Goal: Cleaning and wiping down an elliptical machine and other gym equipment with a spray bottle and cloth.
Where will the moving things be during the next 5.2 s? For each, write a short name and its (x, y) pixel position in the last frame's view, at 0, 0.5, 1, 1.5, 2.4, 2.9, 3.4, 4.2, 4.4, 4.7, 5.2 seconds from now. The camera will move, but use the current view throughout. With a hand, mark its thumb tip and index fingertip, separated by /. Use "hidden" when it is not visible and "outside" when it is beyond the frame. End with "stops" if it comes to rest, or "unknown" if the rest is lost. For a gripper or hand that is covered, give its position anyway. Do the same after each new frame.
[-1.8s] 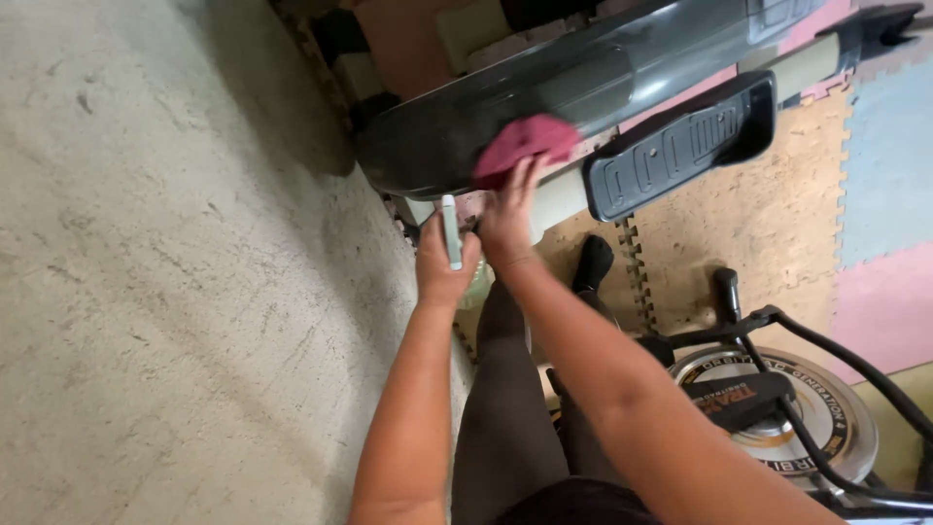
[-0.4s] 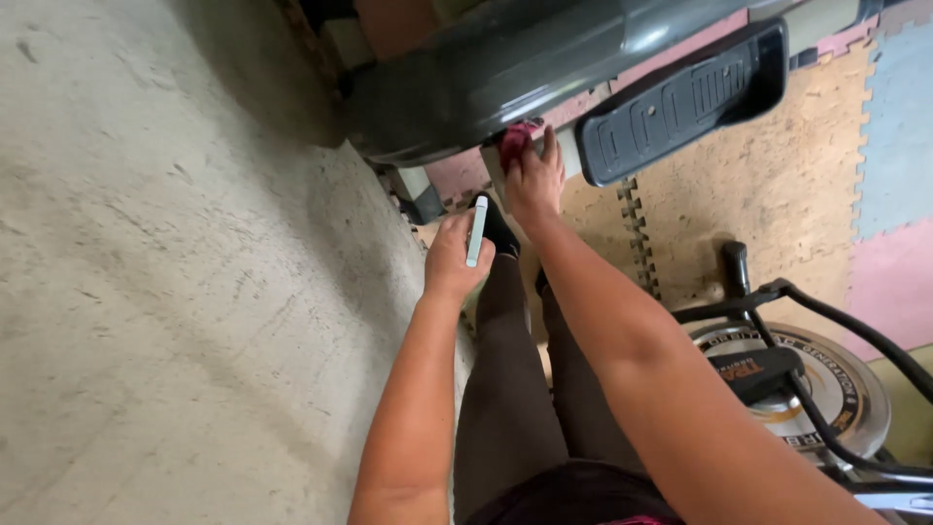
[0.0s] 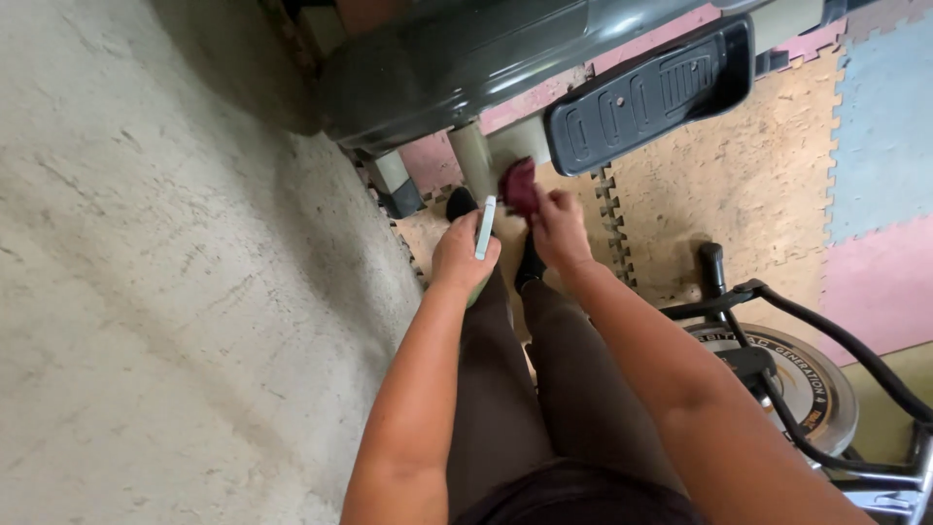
red cleaning cloth: (520, 187) (561, 130) (508, 140) (507, 134) (468, 173) (536, 117) (570, 148) (603, 111) (601, 95) (646, 118) (646, 79)
green spray bottle: (478, 260) (501, 256) (491, 278) (470, 279) (433, 268) (488, 254) (536, 214) (556, 194) (560, 189) (569, 199) (564, 192)
left hand: (492, 236)/(483, 211) (508, 213)/(494, 210) (492, 249)/(481, 241) (472, 251)/(458, 228) (440, 244)/(433, 225) (500, 228)/(496, 205) (551, 189)/(548, 179) (572, 170)/(565, 151) (574, 165)/(568, 152) (588, 159)/(576, 159) (587, 147)/(573, 152)
right hand: (534, 216)/(535, 184) (570, 159)/(578, 126) (510, 189)/(500, 152) (505, 182)/(505, 143) (489, 216)/(463, 189) (522, 161)/(529, 118) (577, 195)/(566, 165) (590, 151)/(599, 110) (583, 126)/(594, 87) (652, 148)/(654, 120) (618, 100)/(633, 69)

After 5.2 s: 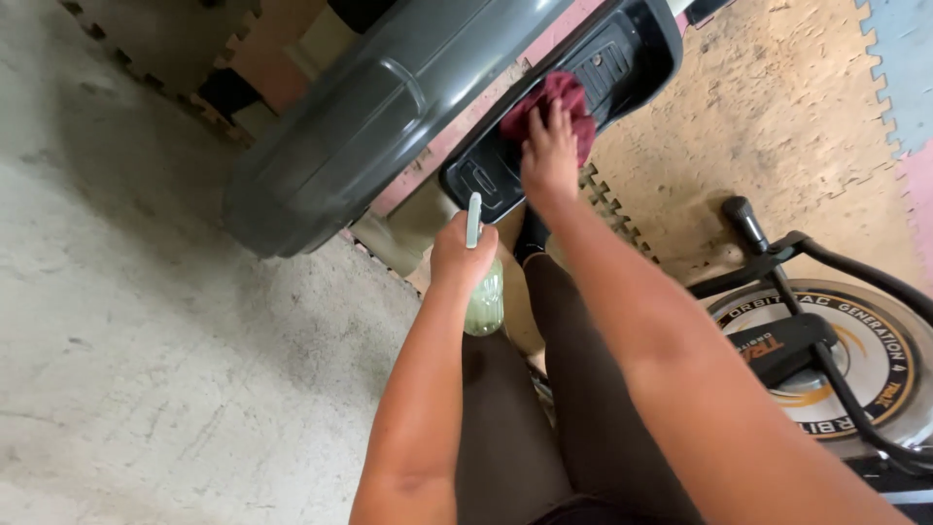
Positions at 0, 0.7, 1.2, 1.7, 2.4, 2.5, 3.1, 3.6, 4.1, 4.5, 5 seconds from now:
red cleaning cloth: (551, 114) (505, 154) (540, 101) (544, 115) (521, 179) (543, 156) (612, 49) (613, 34) (596, 53) (584, 69) outside
green spray bottle: (480, 274) (439, 244) (444, 242) (447, 230) (460, 234) (463, 231) (508, 198) (498, 204) (482, 207) (505, 181) (529, 174)
left hand: (490, 224)/(482, 226) (461, 208)/(448, 200) (473, 215)/(457, 197) (477, 207)/(463, 191) (493, 207)/(484, 195) (496, 207)/(487, 196) (540, 166)/(531, 155) (531, 170)/(518, 162) (514, 169)/(502, 163) (538, 145)/(528, 137) (560, 140)/(550, 129)
right hand: (528, 145)/(535, 108) (484, 188)/(481, 156) (517, 141)/(524, 97) (532, 160)/(538, 121) (511, 227)/(520, 182) (529, 197)/(548, 154) (597, 67)/(608, 71) (573, 88)/(591, 28) (551, 88)/(578, 47) (577, 112)/(581, 63) (628, 29)/outside

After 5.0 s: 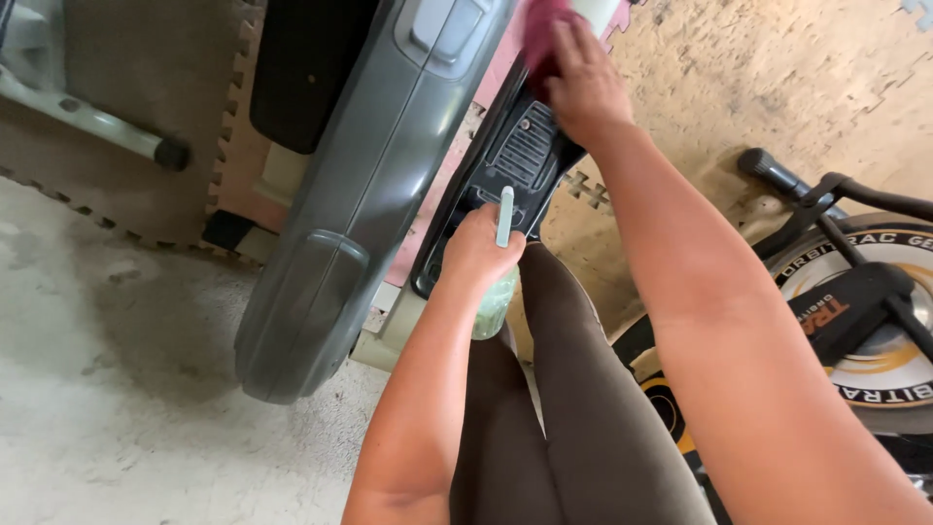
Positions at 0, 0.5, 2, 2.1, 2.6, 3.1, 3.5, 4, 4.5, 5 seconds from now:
red cleaning cloth: (544, 32) (555, 98) (263, 255) (313, 166) (250, 279) (223, 357) (335, 78) (344, 154) outside outside
green spray bottle: (496, 274) (470, 277) (246, 436) (246, 430) (252, 473) (252, 475) (261, 420) (322, 332) (385, 155) (422, 117)
left hand: (514, 233)/(504, 220) (469, 236)/(459, 229) (240, 415)/(238, 402) (238, 410)/(238, 395) (237, 444)/(238, 438) (224, 445)/(228, 437) (242, 380)/(244, 374) (300, 269)/(307, 271) (366, 101)/(363, 103) (420, 54)/(408, 49)
right hand: (553, 86)/(561, 24) (577, 128)/(569, 94) (278, 264)/(276, 252) (322, 165)/(310, 156) (264, 301)/(273, 280) (255, 390)/(232, 370) (334, 112)/(332, 68) (365, 204)/(337, 163) (377, 15)/outside outside

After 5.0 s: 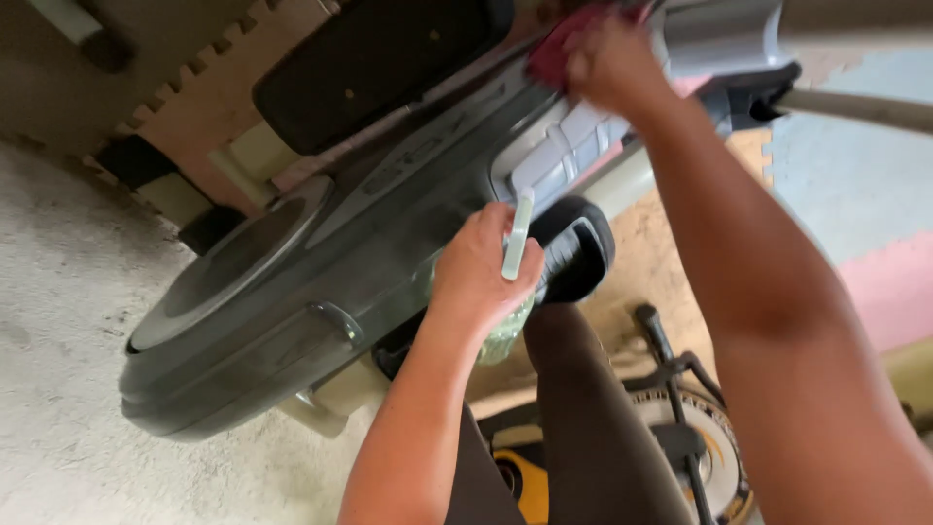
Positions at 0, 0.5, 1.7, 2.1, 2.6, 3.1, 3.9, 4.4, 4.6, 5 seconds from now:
red cleaning cloth: (571, 44) (616, 14) (470, 243) (643, 91) (603, 96) (562, 113) (340, 289) (485, 211) (382, 309) (339, 381)
green spray bottle: (506, 289) (517, 288) (405, 350) (485, 294) (491, 274) (438, 331) outside outside outside outside
left hand: (531, 247)/(515, 223) (536, 236)/(521, 224) (448, 315)/(423, 291) (520, 265)/(495, 238) (520, 251)/(497, 225) (476, 298)/(452, 272) (269, 520)/(262, 486) (335, 498)/(322, 475) (336, 499)/(319, 478) outside/(301, 510)
right hand: (590, 63)/(587, 54) (622, 8)/(641, 8) (423, 270)/(473, 245) (633, 103)/(650, 97) (574, 131)/(599, 99) (528, 160)/(551, 129) (338, 335)/(341, 298) (461, 257)/(476, 223) (366, 358)/(365, 333) (358, 413)/(338, 389)

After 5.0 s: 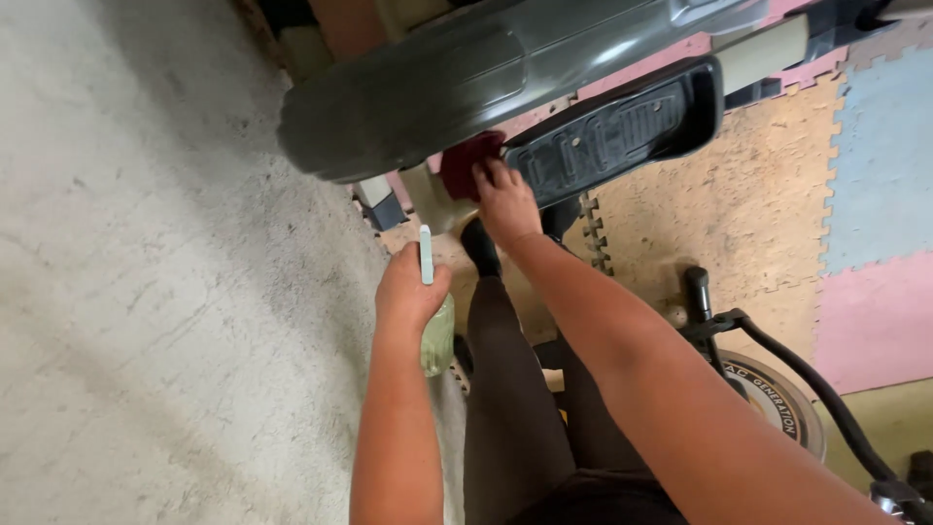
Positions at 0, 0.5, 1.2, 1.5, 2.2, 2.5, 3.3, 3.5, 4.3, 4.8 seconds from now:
red cleaning cloth: (471, 163) (493, 205) outside outside hidden hidden hidden hidden hidden hidden
green spray bottle: (433, 309) (394, 352) (586, 484) (866, 514) outside outside outside outside hidden outside
left hand: (440, 265)/(424, 255) (409, 314)/(395, 297) (677, 492)/(702, 411) outside outside outside outside unknown
right hand: (477, 206)/(467, 172) (512, 238)/(505, 205) outside outside unknown

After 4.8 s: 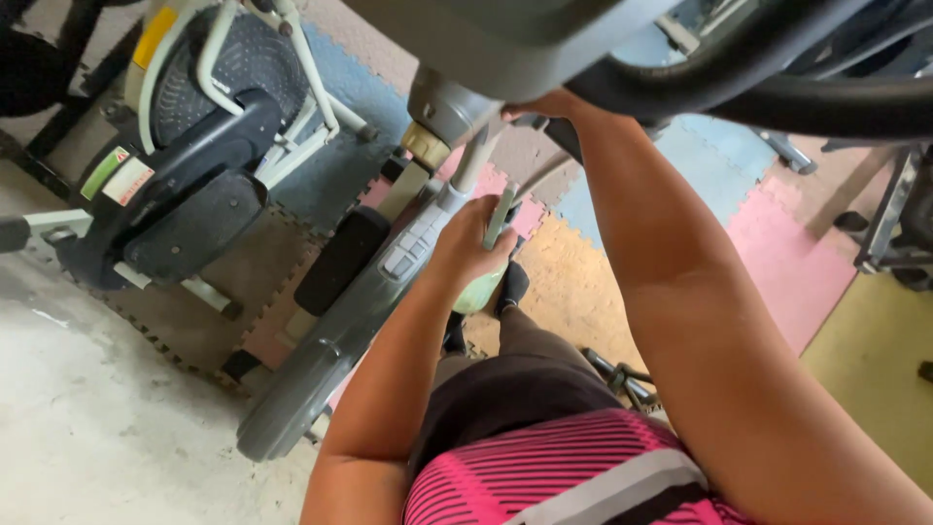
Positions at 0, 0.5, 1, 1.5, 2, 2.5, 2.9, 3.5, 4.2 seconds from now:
red cleaning cloth: (555, 130) (569, 149) (541, 92) (561, 163) (693, 204) (645, 156) (640, 174) (617, 178) (559, 157)
green spray bottle: (485, 260) (502, 281) (481, 299) (502, 289) (527, 293) (553, 272) (573, 256) (532, 279) (518, 241)
left hand: (510, 233)/(503, 214) (535, 256)/(527, 228) (507, 273)/(502, 253) (534, 263)/(524, 233) (562, 271)/(558, 253) (586, 247)/(577, 227) (602, 229)/(592, 206) (562, 254)/(555, 231) (535, 223)/(532, 209)
right hand: (499, 112)/(514, 69) (555, 189)/(556, 143) (534, 136)/(558, 81) (566, 195)/(557, 150) (684, 203)/(681, 201) (663, 125)/(635, 123) (657, 145)/(625, 137) (630, 178)/(617, 160) (557, 152)/(565, 148)

